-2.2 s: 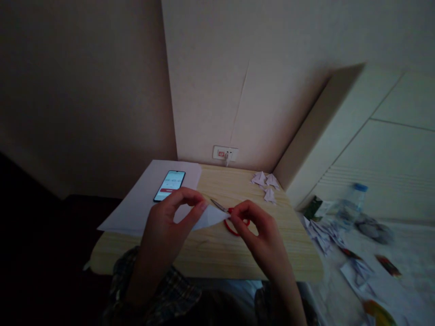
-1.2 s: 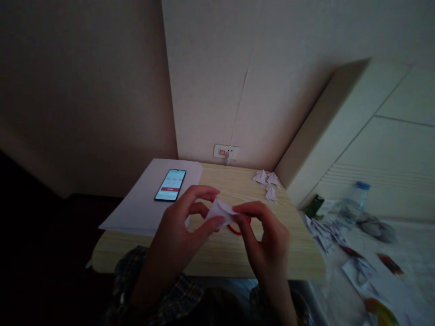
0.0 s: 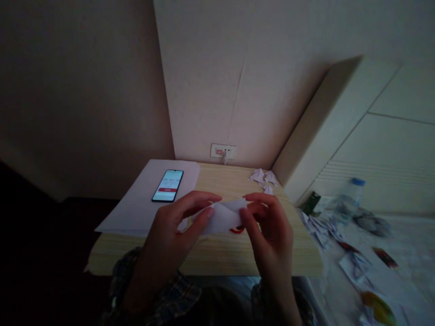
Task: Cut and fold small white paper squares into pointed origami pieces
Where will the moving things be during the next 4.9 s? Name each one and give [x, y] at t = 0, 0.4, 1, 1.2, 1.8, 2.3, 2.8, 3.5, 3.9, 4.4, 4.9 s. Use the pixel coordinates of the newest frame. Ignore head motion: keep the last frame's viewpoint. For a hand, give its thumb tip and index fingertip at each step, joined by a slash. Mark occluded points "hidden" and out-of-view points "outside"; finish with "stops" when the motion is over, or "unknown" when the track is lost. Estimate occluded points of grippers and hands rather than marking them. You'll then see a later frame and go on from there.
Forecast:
small folded white paper: [223, 216] [221, 225] [226, 214] [227, 213] [224, 217] [220, 219] [228, 223] [235, 220] [224, 225] [223, 233] [224, 228]
left hand: [212, 206]/[221, 202] [207, 204]/[220, 213] [213, 221]/[226, 213] [220, 211]/[223, 212] [222, 214]/[220, 206] [217, 205]/[222, 219] [230, 222]/[239, 237] [219, 204]/[218, 196] [220, 209]/[210, 182] [222, 211]/[210, 184] [220, 209]/[220, 205]
right hand: [240, 208]/[244, 203] [246, 215]/[235, 218] [242, 209]/[236, 222] [240, 209]/[243, 230] [240, 214]/[230, 211] [239, 221]/[228, 213] [242, 213]/[238, 203] [246, 220]/[242, 224] [239, 234]/[224, 235] [229, 236]/[214, 240] [228, 235]/[218, 238]

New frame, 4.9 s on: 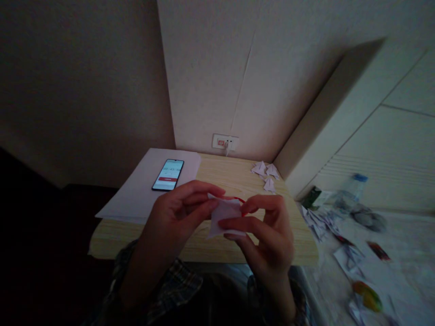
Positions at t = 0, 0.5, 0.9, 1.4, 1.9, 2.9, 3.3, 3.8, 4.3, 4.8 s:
small folded white paper: [226, 217] [229, 209] [233, 206] [232, 210] [231, 210] [229, 217] [229, 218] [229, 217] [228, 211] [232, 210]
left hand: [223, 198]/[223, 194] [222, 196]/[223, 214] [228, 204]/[236, 214] [222, 207]/[231, 218] [222, 205]/[228, 219] [221, 207]/[227, 218] [220, 207]/[222, 218] [221, 205]/[224, 216] [217, 200]/[219, 212] [219, 202]/[222, 211]
right hand: [230, 225]/[220, 227] [229, 207]/[231, 219] [233, 203]/[234, 220] [230, 207]/[232, 222] [230, 204]/[232, 219] [232, 208]/[235, 216] [230, 208]/[236, 216] [231, 207]/[233, 212] [233, 205]/[238, 219] [235, 204]/[236, 229]

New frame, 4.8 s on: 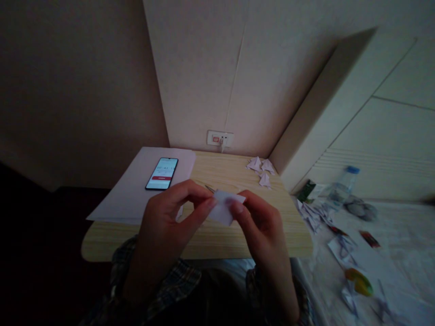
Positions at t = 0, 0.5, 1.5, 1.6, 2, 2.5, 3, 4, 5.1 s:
small folded white paper: [224, 206] [221, 203] [221, 206] [221, 210] [212, 201] [209, 204] [195, 196] [171, 180] [183, 186]
red-handled scissors: [213, 190] [213, 190] [213, 190] [213, 190] [213, 190] [213, 190] [225, 199] [228, 219] [215, 220]
left hand: [211, 198]/[213, 208] [206, 199]/[205, 210] [212, 199]/[216, 203] [214, 200]/[217, 205] [217, 200]/[215, 186] [218, 200]/[214, 209] [212, 191]/[180, 178] [189, 180]/[178, 165] [197, 187]/[190, 167]
right hand: [227, 200]/[228, 225] [223, 201]/[228, 229] [221, 203]/[225, 210] [227, 200]/[230, 210] [214, 207]/[225, 227] [214, 210]/[222, 229] [222, 202]/[223, 197] [218, 245]/[218, 224] [201, 231]/[209, 227]

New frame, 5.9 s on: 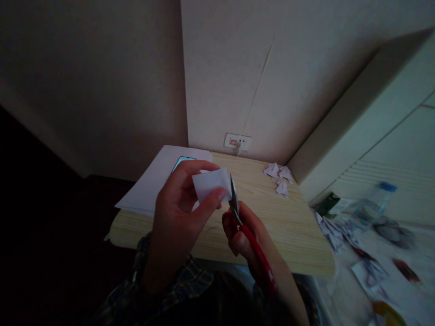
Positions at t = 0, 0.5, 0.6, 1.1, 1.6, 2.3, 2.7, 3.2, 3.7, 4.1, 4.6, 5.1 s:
red-handled scissors: [239, 221] [239, 222] [239, 222] [239, 221] [240, 221] [240, 221] [241, 219] [240, 221] [238, 221] [239, 219] [238, 220] [245, 212]
left hand: [226, 188]/[219, 172] [227, 190]/[220, 173] [228, 189]/[219, 176] [225, 190]/[218, 177] [225, 191]/[216, 176] [225, 192]/[218, 176] [224, 192]/[210, 176] [224, 191]/[210, 177] [225, 195]/[211, 180] [228, 194]/[214, 178] stops
right hand: [232, 232]/[229, 229] [233, 236]/[229, 231] [233, 236]/[230, 231] [232, 236]/[231, 231] [236, 238]/[231, 232] [235, 242]/[231, 234] [237, 238]/[233, 232] [238, 234]/[228, 230] [233, 234]/[228, 231] [233, 236]/[231, 231] [232, 235]/[231, 234] [238, 217]/[241, 223]

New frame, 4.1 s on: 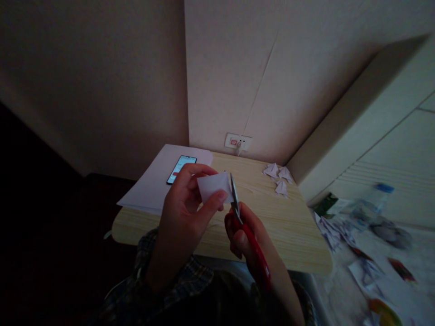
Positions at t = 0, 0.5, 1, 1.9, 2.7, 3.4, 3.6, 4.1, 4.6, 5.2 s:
small folded white paper: [215, 188] [216, 189] [215, 188] [222, 194] [223, 195] [221, 190] [220, 192] [231, 198] stops
red-handled scissors: [239, 217] [238, 218] [245, 210] [244, 217] [242, 216] [242, 201] [246, 197] [274, 197] [275, 202] [297, 191]
left hand: [229, 192]/[216, 177] [227, 190]/[215, 177] [226, 189]/[216, 176] [228, 194]/[221, 184] [230, 196]/[223, 184] [231, 193]/[219, 180] [230, 195]/[220, 185] [241, 206]/[234, 199] [241, 201]/[240, 210] [234, 196]/[240, 206]
right hand: [234, 233]/[231, 229] [233, 232]/[232, 232] [238, 215]/[241, 221] [240, 228]/[233, 229] [234, 228]/[236, 230] [237, 204]/[245, 205] [236, 199]/[245, 204] [237, 205]/[259, 200] [240, 203]/[263, 205] [262, 193]/[280, 195]

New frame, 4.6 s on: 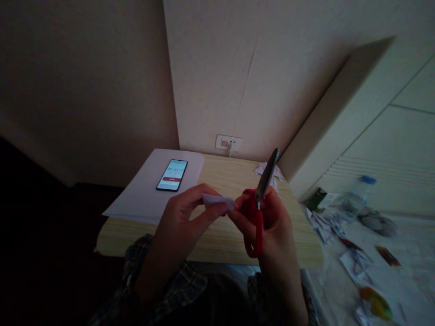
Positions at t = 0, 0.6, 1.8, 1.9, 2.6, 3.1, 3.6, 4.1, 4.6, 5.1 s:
small folded white paper: [218, 202] [217, 201] [224, 208] [224, 210] [227, 213] [214, 202] [205, 199] [206, 199] [204, 201] [201, 201]
red-handled scissors: [259, 202] [281, 189] [262, 205] [269, 202] [276, 202] [283, 196] [229, 215] [227, 215] [228, 217] [230, 223]
left hand: [227, 203]/[226, 212] [221, 198]/[226, 208] [224, 200]/[223, 195] [224, 201]/[224, 196] [222, 197]/[224, 184] [216, 199]/[213, 198] [210, 191]/[200, 196] [213, 192]/[199, 199] [211, 192]/[204, 197] [207, 191]/[201, 197]
right hand: [225, 205]/[249, 205] [248, 193]/[266, 194] [227, 211]/[255, 207] [232, 207]/[259, 205] [238, 208]/[262, 205] [250, 197]/[261, 203] [224, 220]/[216, 220] [215, 221]/[219, 226] [223, 227]/[217, 228] [224, 234]/[218, 231]

